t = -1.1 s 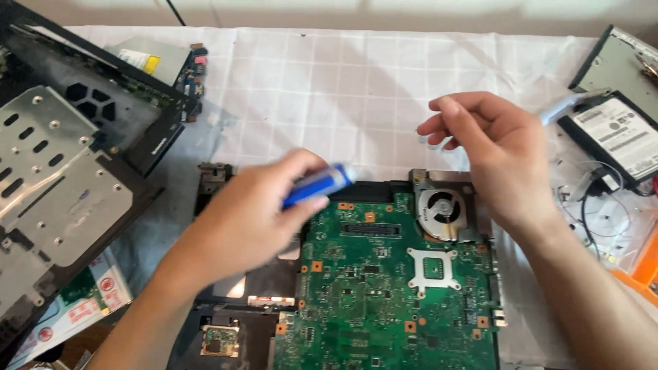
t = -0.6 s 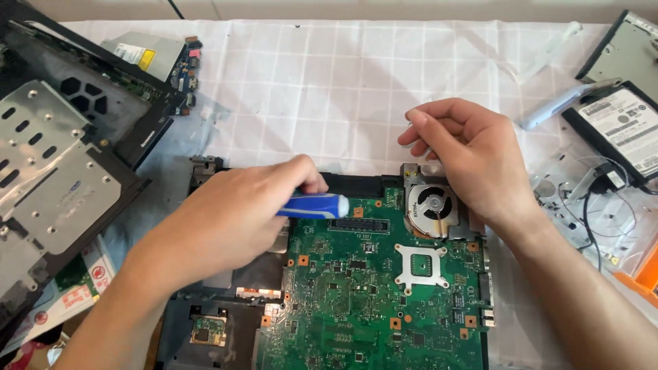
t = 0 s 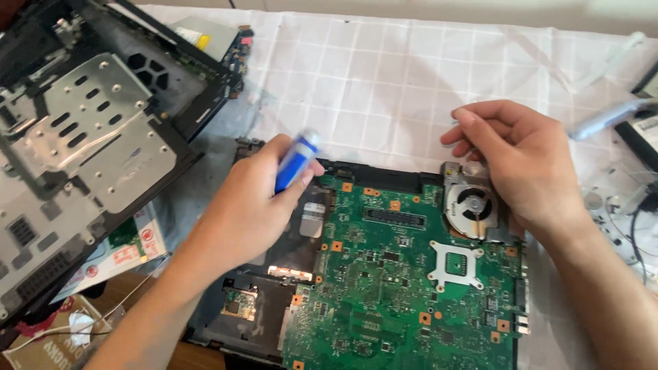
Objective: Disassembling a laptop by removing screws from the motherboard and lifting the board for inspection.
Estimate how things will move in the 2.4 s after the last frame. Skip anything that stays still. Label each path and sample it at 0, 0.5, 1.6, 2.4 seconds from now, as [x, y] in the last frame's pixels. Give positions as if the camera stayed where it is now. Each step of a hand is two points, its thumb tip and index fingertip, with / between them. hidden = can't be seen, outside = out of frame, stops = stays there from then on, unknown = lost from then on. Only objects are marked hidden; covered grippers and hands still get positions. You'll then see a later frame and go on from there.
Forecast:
blue and gray screwdriver: [292, 168] [312, 173] [284, 133] [387, 142]
left hand: [308, 177]/[314, 177] [324, 190]/[334, 175] [358, 139]/[365, 159] [452, 156]/[415, 179]

